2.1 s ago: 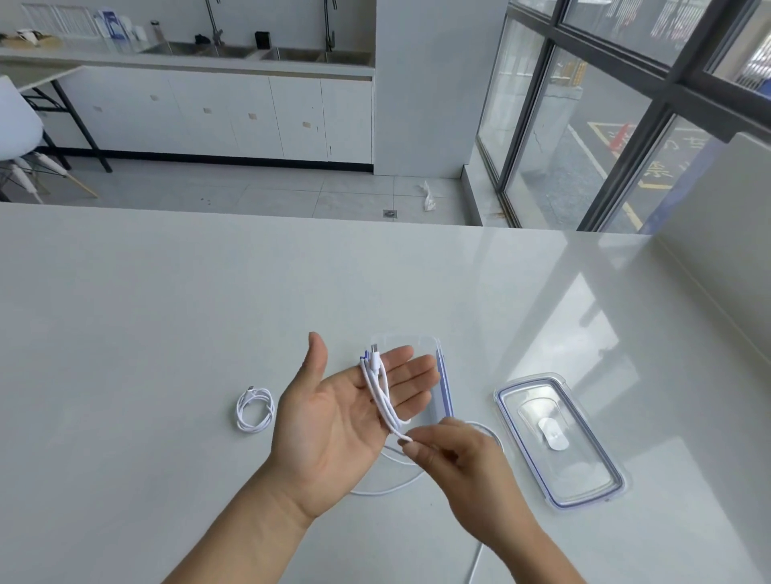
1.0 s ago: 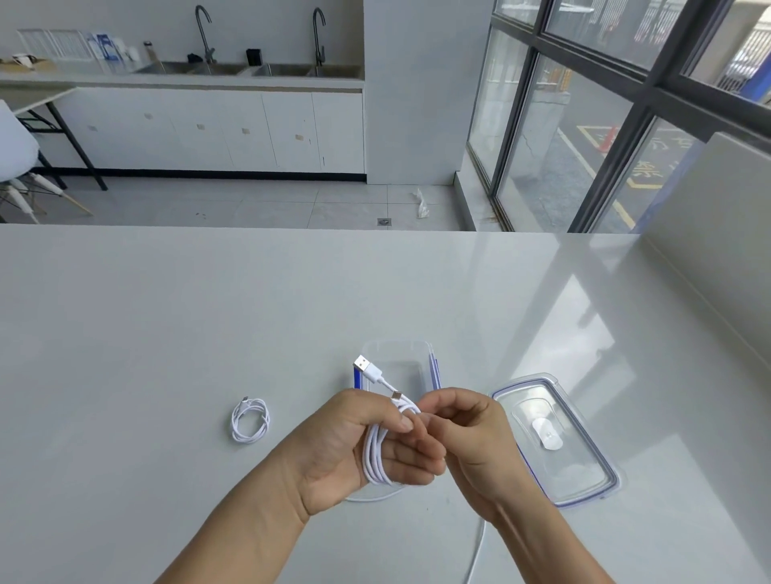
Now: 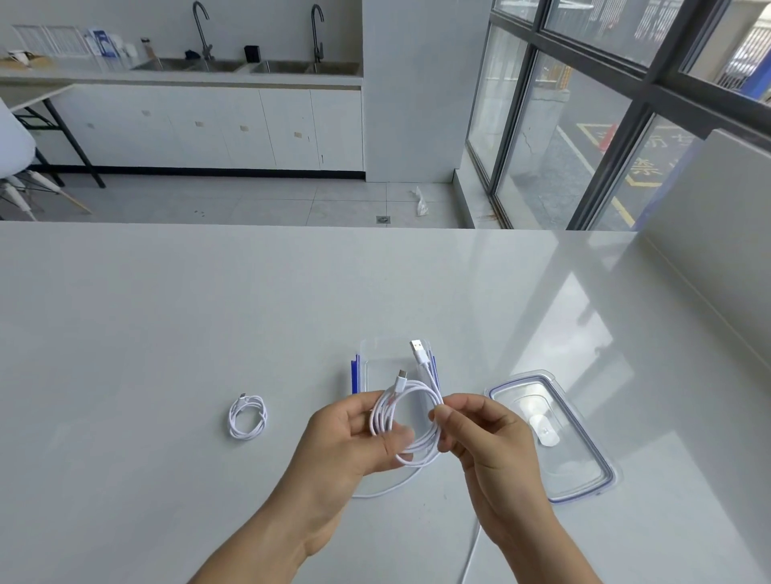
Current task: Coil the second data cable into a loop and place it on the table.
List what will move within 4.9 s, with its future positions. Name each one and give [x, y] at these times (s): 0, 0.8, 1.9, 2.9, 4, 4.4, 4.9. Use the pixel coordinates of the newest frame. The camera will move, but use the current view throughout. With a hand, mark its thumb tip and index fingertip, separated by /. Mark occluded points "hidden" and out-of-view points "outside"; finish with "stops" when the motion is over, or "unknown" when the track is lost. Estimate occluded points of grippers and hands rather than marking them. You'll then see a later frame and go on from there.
white USB cable: [406, 421] [403, 426] [401, 437] [403, 443] [407, 466] [395, 460] [391, 458]
left hand: [408, 433]/[409, 408] [385, 407]/[400, 419] [387, 416]/[400, 438] [373, 431]/[390, 445] [391, 439]/[414, 452] [376, 434]/[396, 439] [392, 450]/[402, 454]
right hand: [437, 416]/[436, 413] [428, 424]/[422, 414] [429, 438]/[417, 438] [461, 388]/[452, 389] [408, 455]/[410, 438] [402, 449]/[404, 412] [385, 434]/[385, 390]

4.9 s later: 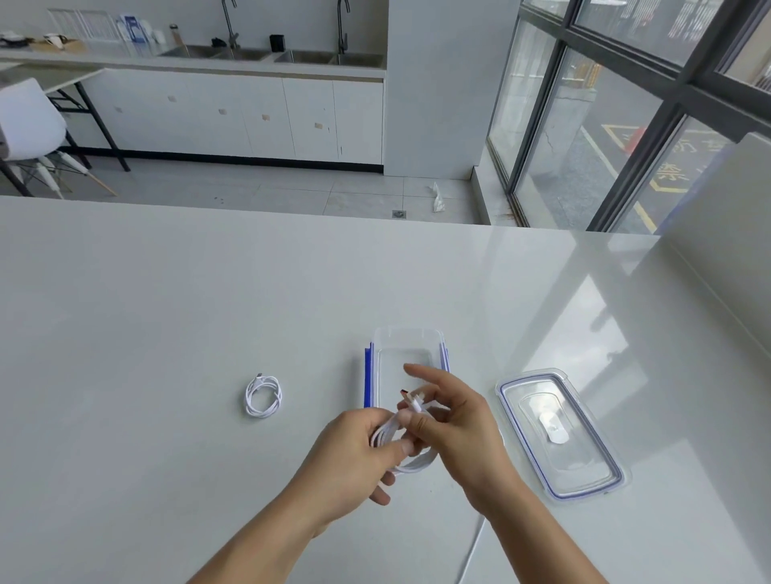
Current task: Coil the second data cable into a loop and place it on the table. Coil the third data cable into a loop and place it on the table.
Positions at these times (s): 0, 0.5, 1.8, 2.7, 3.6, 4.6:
white USB cable: [405, 438] [387, 423] [244, 435] [207, 434] [211, 428] [224, 433]
left hand: [406, 432]/[416, 436] [365, 405]/[386, 419] [227, 446]/[238, 428] [194, 458]/[195, 458] [220, 458]/[223, 429] [343, 524]/[361, 503]
right hand: [400, 415]/[402, 373] [417, 409]/[404, 407] [284, 433]/[277, 436] [250, 439]/[247, 449] [287, 437]/[279, 428] [467, 495]/[456, 495]

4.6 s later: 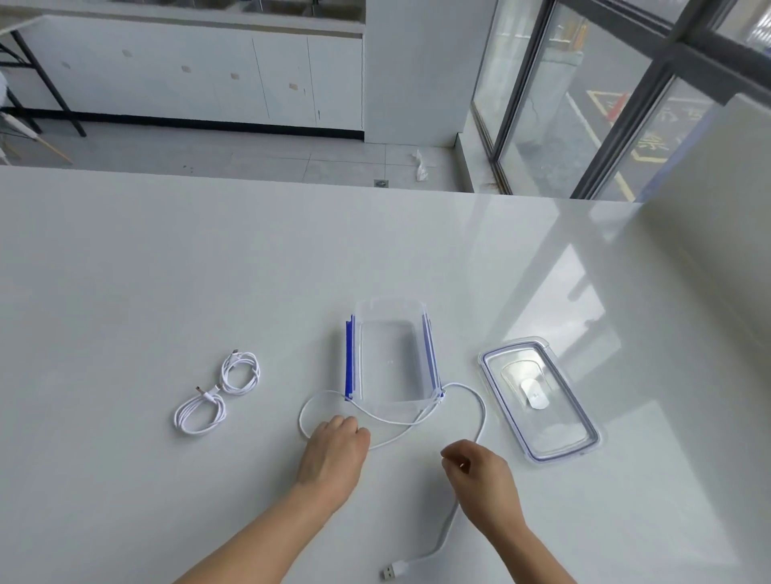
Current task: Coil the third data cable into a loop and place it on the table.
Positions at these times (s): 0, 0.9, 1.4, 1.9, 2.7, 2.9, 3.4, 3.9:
white USB cable with orange-tipped plug: [410, 425] [399, 425] [394, 433] [371, 450] [369, 430] [372, 412] [368, 412] [355, 382]
left hand: [327, 496]/[345, 475] [323, 450]/[334, 450] [387, 422]/[406, 431] [355, 372]/[381, 388] [372, 387]/[395, 394] [363, 363]/[384, 360] [383, 369]/[393, 391] [363, 354]/[385, 374]
right hand: [450, 463]/[439, 463] [429, 523]/[430, 527] [405, 449]/[402, 452] [400, 472]/[419, 492] [385, 379]/[395, 396] [386, 388]/[394, 402] [386, 416]/[420, 426] [391, 349]/[384, 374]

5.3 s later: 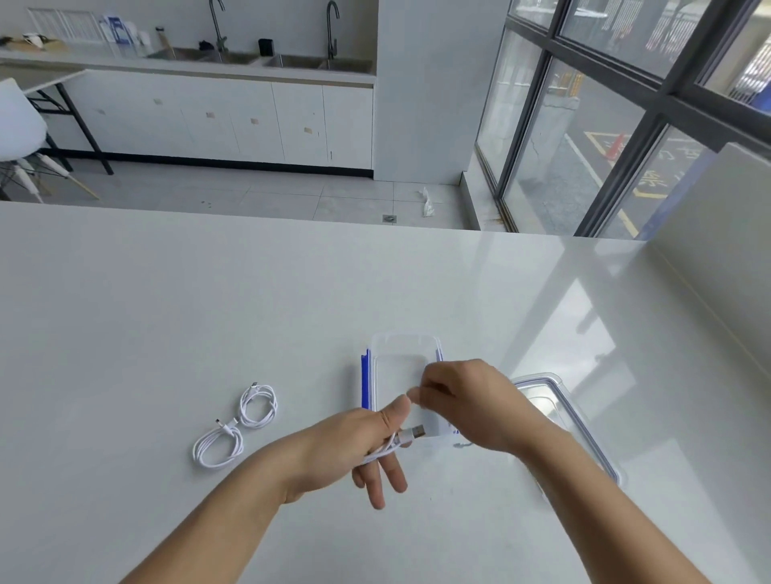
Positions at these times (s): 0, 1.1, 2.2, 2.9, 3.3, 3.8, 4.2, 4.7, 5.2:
white USB cable with orange-tipped plug: [385, 448] [352, 397] [373, 396] [401, 431] [406, 441] [409, 438] [425, 422] [425, 422] [417, 425]
left hand: [408, 395]/[411, 472] [304, 337]/[372, 355] [314, 340]/[399, 359] [407, 428]/[420, 430] [407, 451]/[418, 453] [428, 439]/[448, 443] [415, 402]/[425, 408] [411, 399]/[426, 414] [409, 396]/[424, 414]
right hand: [411, 388]/[436, 405] [394, 464]/[411, 490] [393, 438]/[385, 436] [426, 397]/[411, 414] [427, 417]/[408, 418] [435, 409]/[424, 408] [447, 399]/[445, 394] [462, 423]/[452, 422] [448, 421]/[433, 421]

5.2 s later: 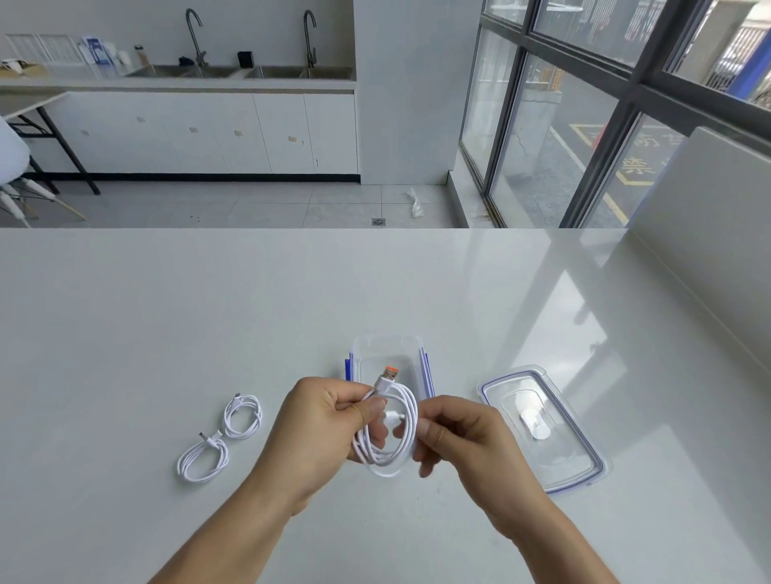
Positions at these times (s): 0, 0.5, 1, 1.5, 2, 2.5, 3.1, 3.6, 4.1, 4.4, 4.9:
white USB cable with orange-tipped plug: [387, 426] [386, 422] [392, 420] [397, 413] [392, 418] [398, 442] [403, 449] [404, 458] [407, 457] [395, 453] [394, 459]
left hand: [378, 397]/[392, 414] [375, 400]/[384, 424] [377, 403]/[390, 412] [379, 398]/[395, 405] [377, 396]/[389, 402] [383, 413]/[395, 420] [385, 431]/[399, 445] [389, 436]/[405, 442] [396, 430]/[410, 441] [386, 427]/[399, 441] [383, 431]/[392, 447]
right hand: [418, 420]/[402, 421] [401, 419]/[400, 398] [447, 388]/[446, 402] [442, 414]/[436, 424] [428, 413]/[414, 403] [396, 423]/[395, 412] [452, 399]/[444, 405] [431, 442]/[420, 442] [416, 443]/[409, 441] [424, 420]/[405, 403] [402, 418]/[404, 420]

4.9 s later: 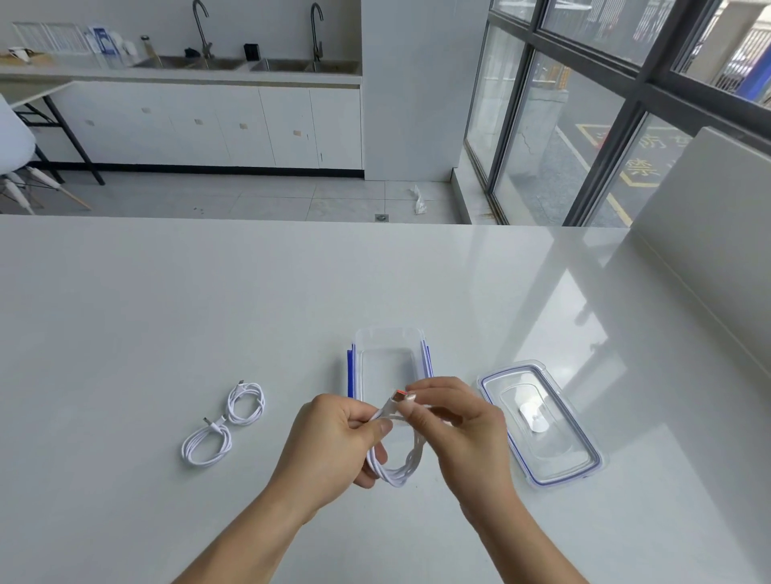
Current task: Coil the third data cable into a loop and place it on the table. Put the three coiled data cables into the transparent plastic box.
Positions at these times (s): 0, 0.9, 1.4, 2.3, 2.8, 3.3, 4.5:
white USB cable: [206, 443] [206, 443] [206, 443] [206, 444] [203, 442] [254, 408] [330, 372]
white USB cable with orange-tipped plug: [395, 443] [328, 427] [297, 420] [277, 390] [286, 389] [335, 374] [378, 366]
left hand: [384, 417]/[392, 432] [308, 423]/[325, 416] [253, 420]/[266, 415] [189, 450]/[188, 453] [186, 456]/[188, 450] [236, 416]/[240, 414] [312, 376]/[314, 372]
right hand: [404, 404]/[405, 405] [350, 419]/[347, 414] [316, 411]/[310, 404] [295, 382]/[293, 375] [303, 380]/[300, 374] [355, 371]/[347, 363] [404, 362]/[398, 360]

